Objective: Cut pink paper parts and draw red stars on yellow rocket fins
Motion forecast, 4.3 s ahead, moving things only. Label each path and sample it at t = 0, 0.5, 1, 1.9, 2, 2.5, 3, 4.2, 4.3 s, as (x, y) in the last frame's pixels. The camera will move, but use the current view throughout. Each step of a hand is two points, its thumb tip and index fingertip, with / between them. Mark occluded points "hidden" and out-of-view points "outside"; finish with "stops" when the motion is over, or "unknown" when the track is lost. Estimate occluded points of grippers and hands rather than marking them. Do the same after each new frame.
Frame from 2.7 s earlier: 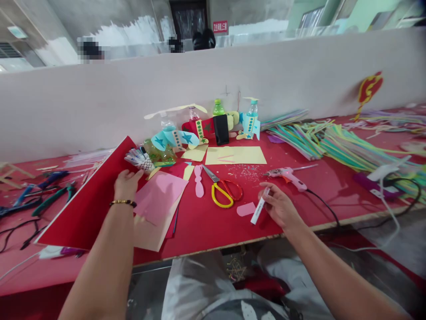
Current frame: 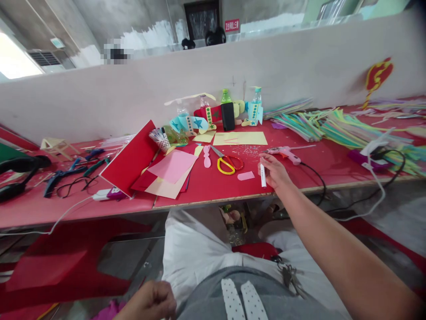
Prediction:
white marker pen: (263, 174) (264, 177) (241, 154) (246, 138) (245, 137) (243, 139) (241, 141) (254, 147) (256, 162)
right hand: (260, 160)/(262, 156) (255, 164)/(255, 154) (233, 154)/(232, 155) (246, 132)/(242, 140) (245, 132)/(241, 139) (242, 135)/(240, 140) (241, 137)/(238, 141) (245, 154)/(250, 149) (252, 172)/(254, 165)

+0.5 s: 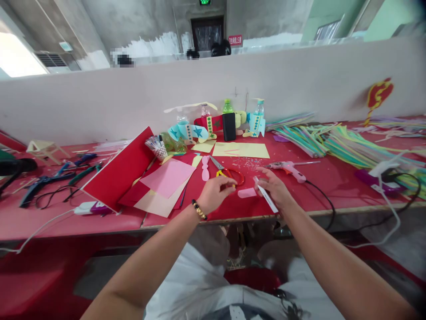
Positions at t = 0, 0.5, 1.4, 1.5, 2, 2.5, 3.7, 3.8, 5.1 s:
white marker pen: (267, 197) (243, 170) (248, 152) (247, 152) (244, 153) (243, 155) (257, 163) (259, 179) (260, 186)
left hand: (234, 189)/(236, 186) (231, 168)/(232, 168) (232, 163)/(232, 171) (233, 164)/(233, 171) (232, 164)/(232, 171) (232, 166)/(233, 171) (246, 199)/(244, 190) stops
right hand: (258, 182)/(257, 169) (234, 170)/(232, 170) (248, 146)/(244, 154) (248, 146)/(243, 153) (244, 149)/(241, 154) (242, 151)/(240, 155) (247, 169)/(252, 165) (253, 189)/(256, 182) (258, 197)/(254, 191)

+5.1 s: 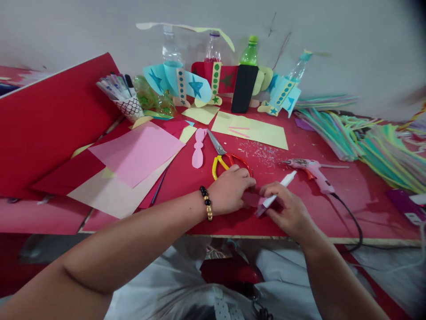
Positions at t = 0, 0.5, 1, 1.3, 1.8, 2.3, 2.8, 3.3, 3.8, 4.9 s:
white marker pen: (276, 193) (280, 194) (287, 192) (283, 191) (280, 189) (283, 182) (281, 175) (278, 175) (276, 176) (273, 176)
folded pink paper strip with rounded ends: (253, 200) (260, 199) (267, 182) (266, 182) (265, 186) (266, 191) (265, 186) (264, 185) stops
left hand: (251, 202)/(251, 193) (254, 193)/(253, 194) (265, 199)/(262, 198) (261, 205)/(260, 206) (258, 208)/(257, 210) (258, 210)/(262, 212) (256, 212)/(268, 208) (254, 210)/(267, 209) (252, 208)/(265, 208) (252, 209)/(262, 208)
right hand: (268, 206)/(266, 200) (269, 201)/(268, 198) (275, 200)/(277, 191) (273, 196)/(276, 191) (276, 200)/(274, 189) (270, 186)/(275, 181) (268, 181)/(271, 174) (268, 183)/(271, 175) (266, 184)/(269, 176) (265, 187)/(265, 176)

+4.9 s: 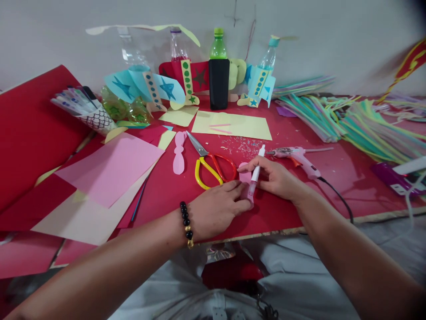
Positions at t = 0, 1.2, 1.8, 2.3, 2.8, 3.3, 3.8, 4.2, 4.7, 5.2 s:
white marker pen: (256, 171) (260, 171) (260, 172) (260, 172) (271, 162) (271, 176) (270, 178) (272, 182) (271, 181) (268, 180)
folded pink paper strip with rounded ends: (246, 181) (248, 191) (248, 188) (250, 184) (252, 179) (248, 187) (242, 200) (245, 197) (249, 197) (254, 198)
left hand: (239, 208)/(250, 206) (252, 232)/(249, 212) (253, 233)/(245, 214) (256, 223)/(252, 195) (256, 222)/(252, 192) (242, 192)/(240, 190) (242, 186)/(239, 188) (242, 184)/(236, 187) (250, 182)/(242, 179) (249, 180)/(242, 182)
right hand: (250, 184)/(248, 172) (252, 182)/(251, 174) (252, 182)/(250, 175) (252, 183)/(249, 174) (263, 170)/(268, 162) (260, 177)/(263, 176) (257, 187)/(262, 180) (250, 180)/(246, 183) (247, 181)/(254, 184) (246, 185)/(254, 186)

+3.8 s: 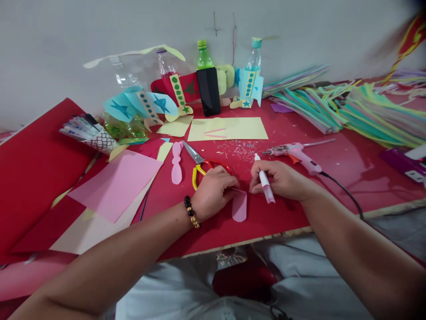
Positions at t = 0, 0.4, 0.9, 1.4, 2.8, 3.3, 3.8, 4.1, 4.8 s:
folded pink paper strip with rounded ends: (240, 204) (242, 202) (245, 201) (250, 202) (242, 198) (247, 199) (252, 207) (246, 214) (247, 201)
left hand: (239, 190)/(236, 192) (239, 188)/(233, 192) (244, 186)/(236, 184) (243, 184)/(237, 186) (238, 182)/(245, 181) (236, 180)/(240, 178) (240, 185)/(241, 178) (243, 189)/(244, 181) (242, 187)/(244, 176)
right hand: (252, 191)/(257, 183) (243, 184)/(242, 187) (242, 186)/(250, 187) (241, 189)/(251, 189) (244, 182)/(249, 182) (247, 179)/(246, 181) (250, 188)/(250, 186) (250, 194)/(251, 192) (247, 183)/(249, 183)

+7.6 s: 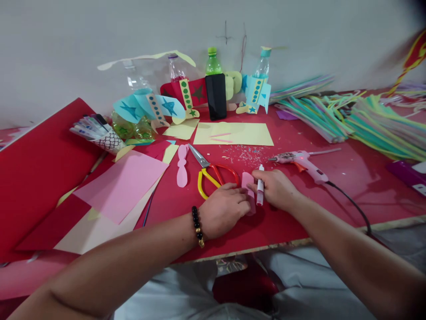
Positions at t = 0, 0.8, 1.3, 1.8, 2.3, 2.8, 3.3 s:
left hand: (247, 208)/(247, 210) (246, 208)/(247, 210) (245, 206)/(248, 209) (245, 204)/(246, 210) (246, 187)/(243, 189) (245, 194)/(242, 194) (243, 191)/(240, 191)
right hand: (251, 185)/(262, 186) (249, 185)/(260, 187) (251, 185)/(260, 188) (255, 185)/(263, 185) (250, 196)/(252, 193) (250, 193)/(252, 195) (252, 192)/(254, 195)

